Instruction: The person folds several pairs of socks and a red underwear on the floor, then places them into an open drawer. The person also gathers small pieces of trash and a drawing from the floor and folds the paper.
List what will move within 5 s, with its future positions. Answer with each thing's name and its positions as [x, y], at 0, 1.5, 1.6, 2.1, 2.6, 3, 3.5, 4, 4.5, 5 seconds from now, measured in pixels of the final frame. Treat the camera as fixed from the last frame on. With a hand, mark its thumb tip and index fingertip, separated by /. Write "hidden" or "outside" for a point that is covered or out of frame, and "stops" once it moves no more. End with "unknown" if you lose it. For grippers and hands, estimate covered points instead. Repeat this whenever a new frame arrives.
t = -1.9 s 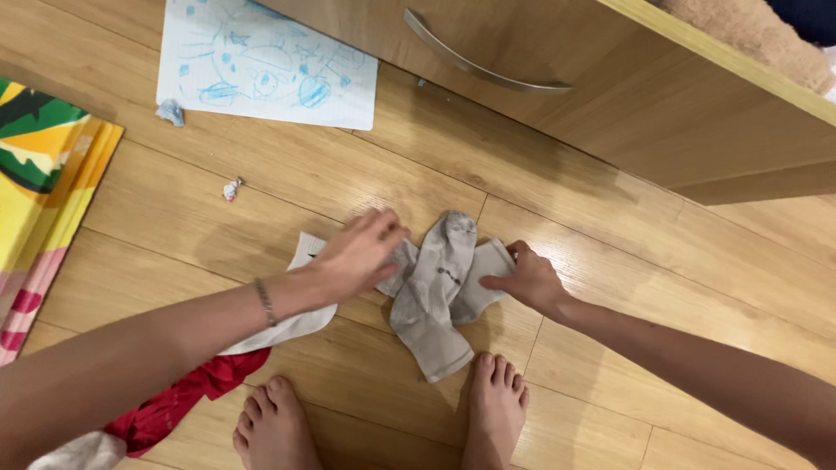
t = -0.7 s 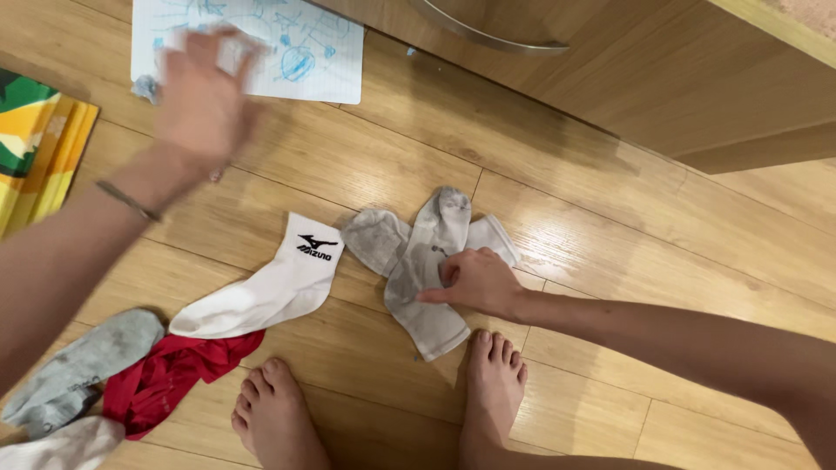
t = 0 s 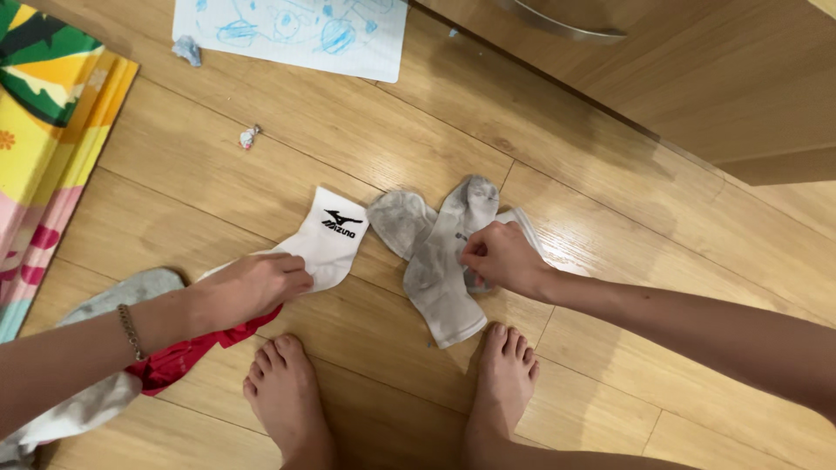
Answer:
pair of light gray socks: [441, 258] [457, 240] [462, 249] [465, 236] [470, 227] [456, 230] [454, 227] [460, 235] [460, 233] [453, 213]
left hand: [292, 294]/[299, 287] [412, 216]/[407, 174] [411, 226]/[422, 198] [395, 237]/[422, 209] [446, 251]/[451, 221] [438, 230]/[438, 210] [442, 264]/[443, 221] [415, 269]/[453, 231] [427, 269]/[451, 234] [453, 178]/[455, 117]
right hand: [464, 257]/[466, 264] [485, 232]/[481, 182] [473, 219]/[465, 168] [464, 168]/[466, 145] [494, 219]/[518, 200] [480, 264]/[471, 241] [441, 248]/[453, 227] [460, 243]/[457, 223] [478, 226]/[480, 231] [504, 288]/[447, 253]

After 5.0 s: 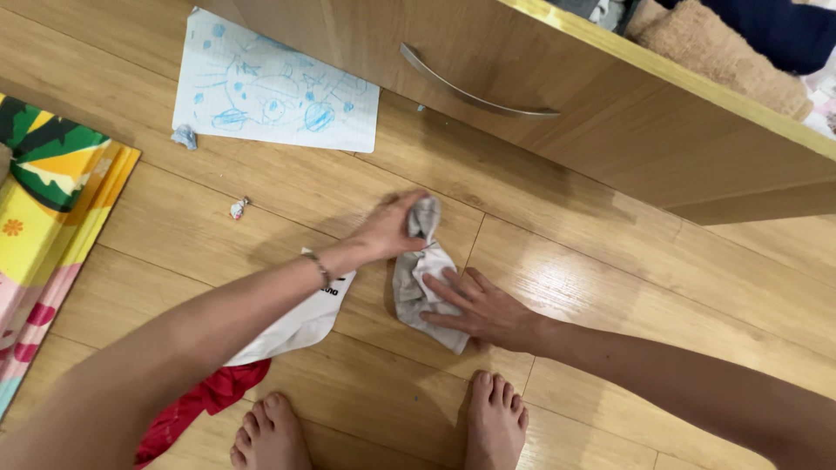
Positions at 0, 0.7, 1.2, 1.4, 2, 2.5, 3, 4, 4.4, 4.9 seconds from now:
pair of light gray socks: [425, 274] [427, 267] [429, 245] [431, 246] [434, 247] [430, 248] [404, 246] [385, 355] [488, 239] outside
left hand: [422, 240]/[420, 185] [421, 243]/[442, 222] [409, 221]/[415, 208] [410, 227]/[420, 210] [428, 257]/[433, 219] [415, 271]/[424, 253] [398, 221]/[395, 208] [362, 387]/[394, 384] [421, 282]/[452, 270] outside
right hand: [479, 343]/[421, 314] [426, 277]/[426, 262] [433, 254]/[438, 235] [435, 248]/[435, 236] [441, 242]/[441, 229] [428, 244]/[439, 235] [429, 279]/[409, 225] [497, 207]/[489, 206] [562, 106]/[556, 96] outside

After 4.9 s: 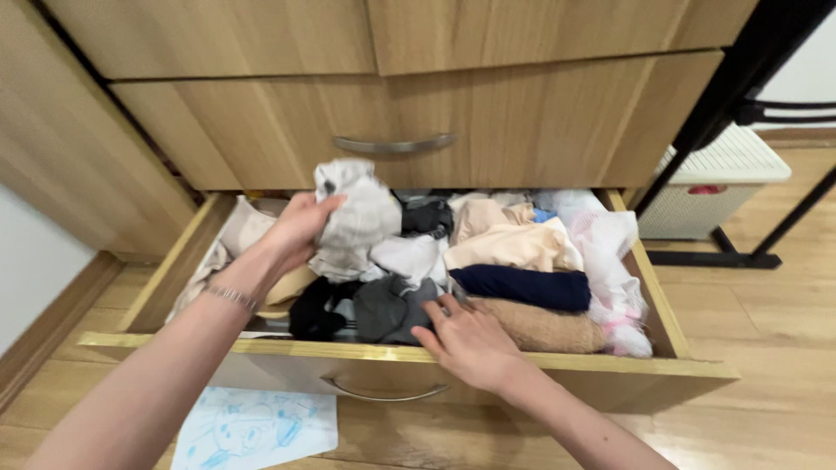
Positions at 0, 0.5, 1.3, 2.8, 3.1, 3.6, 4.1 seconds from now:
pair of light gray socks: [355, 209] [380, 214] [386, 210] [375, 206] stops
left hand: [342, 197]/[355, 204] [367, 208]/[358, 208] [401, 219]/[396, 204] [456, 238]/[460, 227] [406, 226]/[407, 218] [416, 252]/[422, 251] [257, 366]/[257, 363]
right hand: [415, 328]/[430, 302] [422, 326]/[431, 310] [424, 321]/[435, 314] [422, 323]/[431, 313] [424, 325]/[432, 315] [420, 328]/[430, 319] [400, 401]/[381, 388]

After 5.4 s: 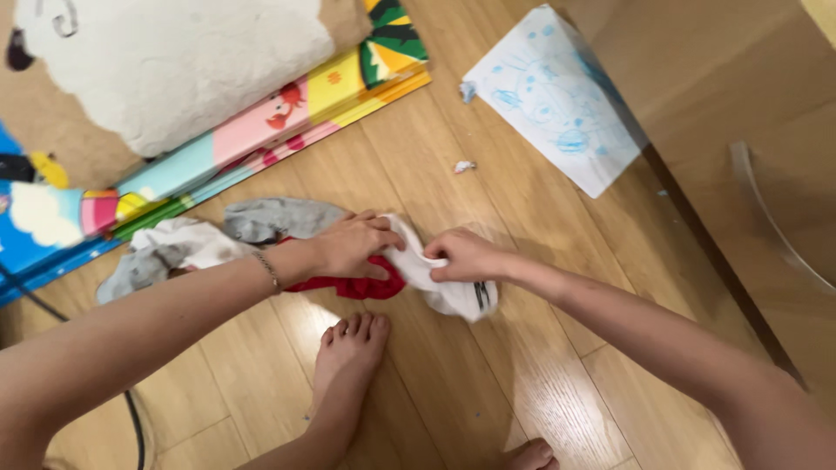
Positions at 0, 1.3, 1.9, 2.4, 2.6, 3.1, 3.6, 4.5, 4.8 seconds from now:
white Mizuno sock: [438, 277] [533, 343] [615, 349] [639, 356] [639, 369] [669, 371] [681, 376] [705, 428] [728, 440]
white Mizuno sock: [193, 243] [518, 290] [615, 291] [639, 297] [663, 307] [674, 300] [706, 306] [706, 366] [744, 374]
left hand: [379, 277]/[403, 245] [499, 326]/[513, 267] [517, 268]/[531, 259] [514, 223]/[508, 222] [522, 237]/[542, 205] [535, 295]/[551, 286] [597, 330]/[615, 273] [665, 287]/[658, 279] [675, 371]/[656, 357]
right hand: [438, 276]/[448, 264] [568, 280]/[536, 270] [679, 297]/[631, 291] [711, 309]/[667, 301] [712, 315]/[661, 306] [761, 316]/[690, 298] [778, 316]/[702, 295] [782, 372]/[718, 347] [808, 394]/[743, 354]

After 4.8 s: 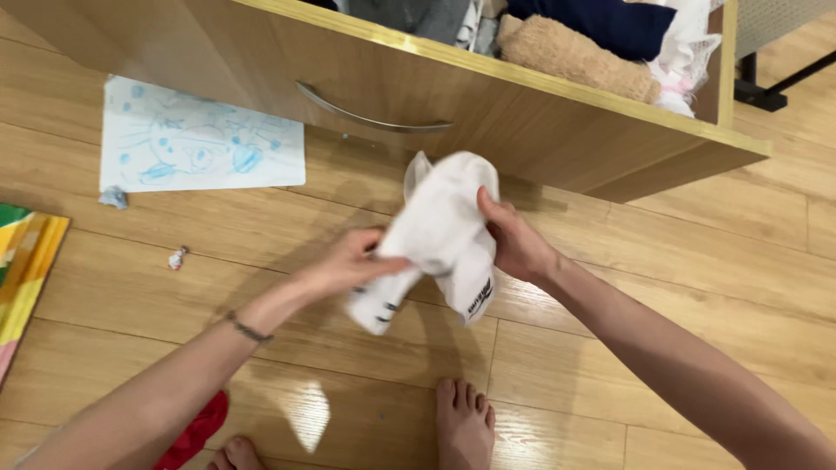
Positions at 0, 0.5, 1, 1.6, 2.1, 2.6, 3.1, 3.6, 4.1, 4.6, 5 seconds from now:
white Mizuno sock: [466, 277] [459, 285] [469, 280] [445, 272] [440, 263] [448, 258] [422, 266] [452, 280] [444, 266] [454, 265] [462, 137]
white Mizuno sock: [428, 228] [447, 241] [458, 251] [435, 257] [462, 228] [440, 241] [413, 251] [436, 265] [440, 260] [451, 261] [457, 135]
left hand: [408, 264]/[406, 258] [435, 260]/[434, 240] [449, 268]/[427, 246] [415, 236]/[403, 227] [433, 251]/[433, 238] [452, 288]/[447, 266] [383, 245]/[354, 228] [441, 270]/[451, 253] [442, 274]/[443, 234] [436, 273]/[435, 230] [446, 217]/[431, 142]
right hand: [480, 196]/[452, 197] [448, 267]/[430, 233] [500, 271]/[502, 261] [462, 262]/[448, 240] [450, 259]/[445, 250] [466, 251]/[457, 243] [447, 256]/[458, 231] [449, 266]/[461, 271] [454, 266]/[449, 254] [451, 251]/[448, 244] [453, 149]/[475, 102]

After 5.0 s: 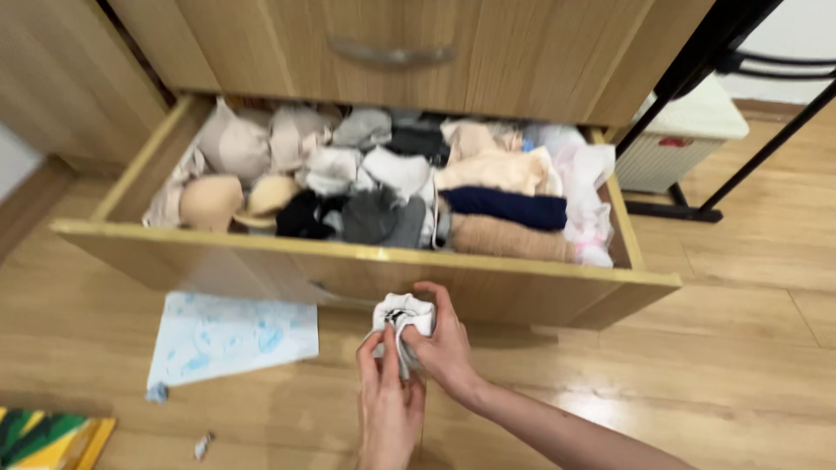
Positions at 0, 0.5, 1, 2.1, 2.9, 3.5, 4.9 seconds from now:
white Mizuno sock: [402, 326] [400, 271] [364, 241] [337, 208] [345, 220] [307, 211] [307, 211]
white Mizuno sock: [402, 321] [400, 267] [363, 238] [336, 208] [345, 220] [307, 211] [307, 211]
red underwear: outside outside outside outside outside outside [269, 397]
left hand: [411, 382]/[387, 326] [402, 321]/[372, 267] [378, 283]/[339, 235] [323, 188]/[305, 174] [340, 244]/[321, 232] [57, 455]/[44, 416] outside/[164, 467]
right hand: [406, 327]/[418, 288] [396, 268]/[399, 258] [394, 253]/[364, 252] [399, 250]/[392, 252] [386, 231]/[396, 216] [240, 369]/[223, 366] [221, 401]/[215, 401]

